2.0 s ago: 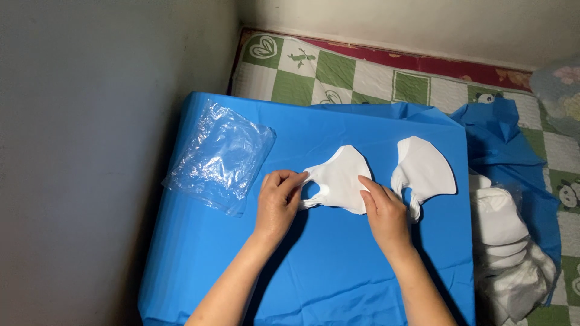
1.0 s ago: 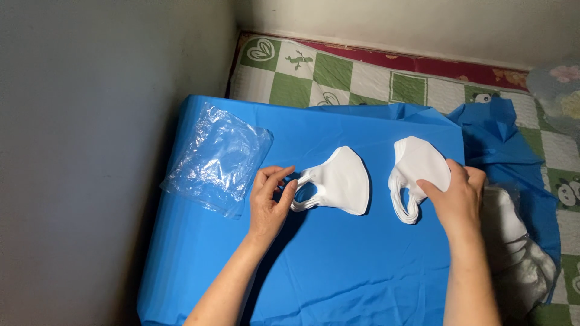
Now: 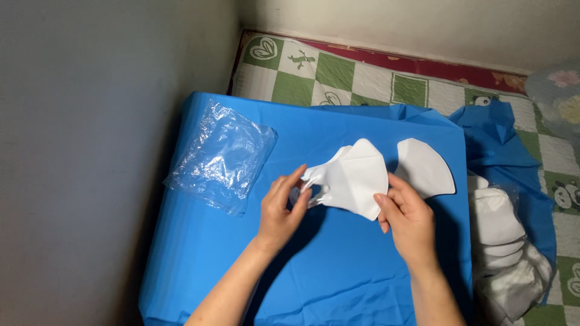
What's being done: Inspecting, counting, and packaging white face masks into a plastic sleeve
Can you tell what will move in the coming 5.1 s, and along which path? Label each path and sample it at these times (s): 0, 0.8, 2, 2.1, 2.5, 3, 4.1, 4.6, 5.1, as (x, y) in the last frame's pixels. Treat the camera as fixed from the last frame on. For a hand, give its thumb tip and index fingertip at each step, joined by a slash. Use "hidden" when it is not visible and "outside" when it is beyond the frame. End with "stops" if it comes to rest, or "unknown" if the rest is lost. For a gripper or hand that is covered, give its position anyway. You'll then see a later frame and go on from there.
white face mask: (425, 168) (425, 168) (425, 168) (425, 168) (421, 171) (351, 183) stops
right hand: (378, 194)/(378, 175) (364, 193)/(362, 174) (429, 187)/(455, 167) (430, 187)/(455, 166) (446, 183)/(453, 177) (374, 201)/(377, 177) (368, 190)/(360, 175) (427, 188)/(457, 163) (424, 189)/(456, 163)

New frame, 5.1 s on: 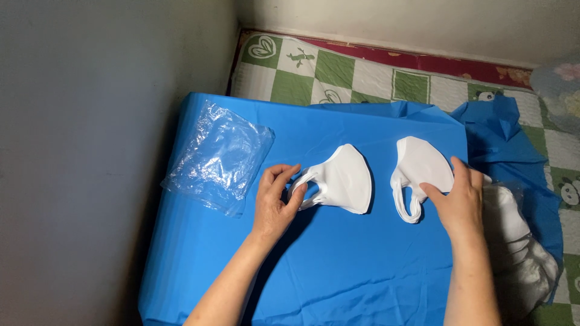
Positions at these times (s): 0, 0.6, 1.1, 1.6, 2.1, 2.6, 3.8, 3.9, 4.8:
white face mask: (423, 167) (423, 167) (417, 177) (355, 177) (345, 179) (344, 179) (346, 180) (346, 180) hidden
white face mask: hidden hidden hidden (423, 167) (423, 167) (423, 167) (420, 168) (420, 168) (351, 179)
right hand: (424, 187)/(456, 160) (424, 189)/(453, 160) (444, 192)/(452, 179) (380, 193)/(385, 168) (365, 189)/(360, 170) (365, 190)/(354, 176) (444, 178)/(452, 170) (448, 179)/(453, 173) (380, 191)/(383, 169)

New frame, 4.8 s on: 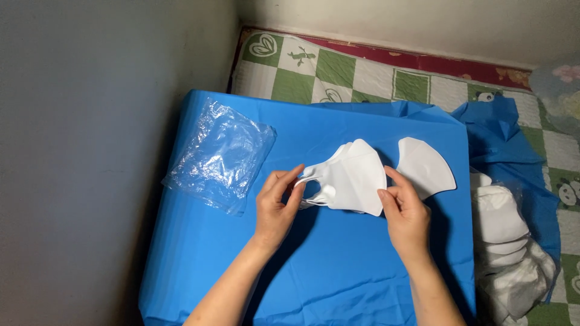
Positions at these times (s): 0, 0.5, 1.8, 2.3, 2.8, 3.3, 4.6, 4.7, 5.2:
white face mask: (426, 167) (426, 167) (426, 167) (425, 167) (407, 181) (354, 175) stops
left hand: (304, 183)/(302, 164) (309, 187)/(309, 169) (314, 189)/(302, 166) (311, 187)/(301, 165) (313, 197)/(307, 162) (301, 182)/(293, 157) (310, 186)/(305, 164) stops
right hand: (383, 191)/(386, 169) (370, 188)/(361, 173) (425, 184)/(456, 163) (430, 185)/(450, 166) (434, 199)/(439, 183) (378, 192)/(385, 167) (410, 180)/(418, 162) (426, 179)/(447, 155) (424, 183)/(449, 162)

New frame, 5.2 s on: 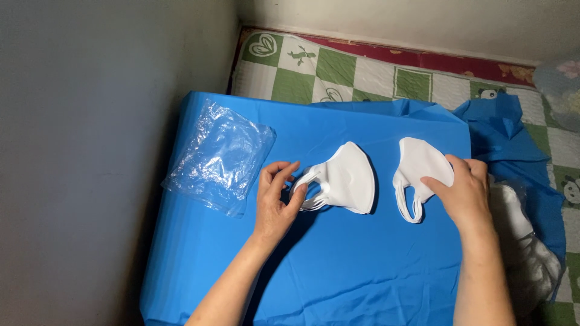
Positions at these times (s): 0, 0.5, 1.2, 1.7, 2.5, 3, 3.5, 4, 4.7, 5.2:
white face mask: (424, 166) (425, 172) (354, 179) (358, 180) (349, 175) (351, 176) (351, 176) (351, 176) (351, 176) hidden
white face mask: hidden hidden (426, 164) (426, 164) (426, 164) (426, 164) (426, 164) (426, 164) (419, 170) (360, 182)
left hand: (306, 187)/(299, 165) (309, 191)/(302, 167) (305, 185)/(300, 162) (310, 192)/(302, 163) (310, 190)/(311, 168) (310, 186)/(306, 164) (311, 186)/(301, 162) (310, 185)/(301, 161) (311, 190)/(305, 167) (317, 192)/(308, 164)
right hand: (425, 181)/(449, 159) (450, 179)/(458, 173) (381, 192)/(387, 165) (389, 197)/(394, 171) (369, 188)/(363, 171) (376, 187)/(373, 173) (433, 183)/(457, 149) (432, 182)/(452, 152) (443, 185)/(448, 174) (385, 195)/(390, 174)

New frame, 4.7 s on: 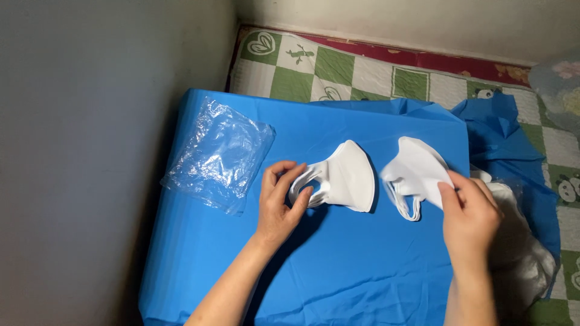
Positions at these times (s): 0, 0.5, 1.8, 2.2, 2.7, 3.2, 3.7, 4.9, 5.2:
white face mask: (419, 171) (361, 182) (349, 176) (349, 176) (351, 176) (351, 176) (351, 176) hidden hidden
white face mask: hidden (425, 165) (425, 165) (425, 165) (425, 165) (425, 165) (414, 181) (352, 176) (349, 176)
right hand: (443, 185)/(448, 175) (385, 196)/(390, 175) (368, 187)/(360, 173) (372, 188)/(366, 173) (434, 182)/(458, 152) (434, 182)/(454, 151) (442, 199)/(452, 181) (370, 188)/(369, 168) (370, 189)/(364, 171)

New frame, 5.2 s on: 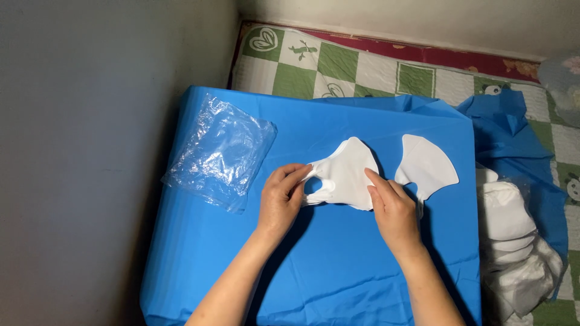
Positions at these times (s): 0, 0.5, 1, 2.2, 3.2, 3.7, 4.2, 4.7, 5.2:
white face mask: (429, 163) (429, 163) (429, 163) (369, 180) (349, 174) (354, 175) (354, 175) (354, 175) hidden
white face mask: hidden hidden hidden (424, 163) (424, 163) (424, 163) (424, 163) (423, 168) (364, 190)
left hand: (302, 182)/(311, 167) (311, 186)/(307, 161) (310, 184)/(302, 161) (316, 193)/(309, 162) (304, 182)/(312, 168) (308, 185)/(308, 164) (309, 185)/(303, 163) (313, 189)/(307, 165) (323, 201)/(320, 173)
right hand: (370, 187)/(365, 169) (389, 182)/(394, 164) (429, 178)/(449, 149) (400, 191)/(400, 170) (373, 180)/(360, 168) (393, 178)/(395, 160) (430, 179)/(448, 151) (452, 178)/(454, 168) (397, 207)/(403, 192)

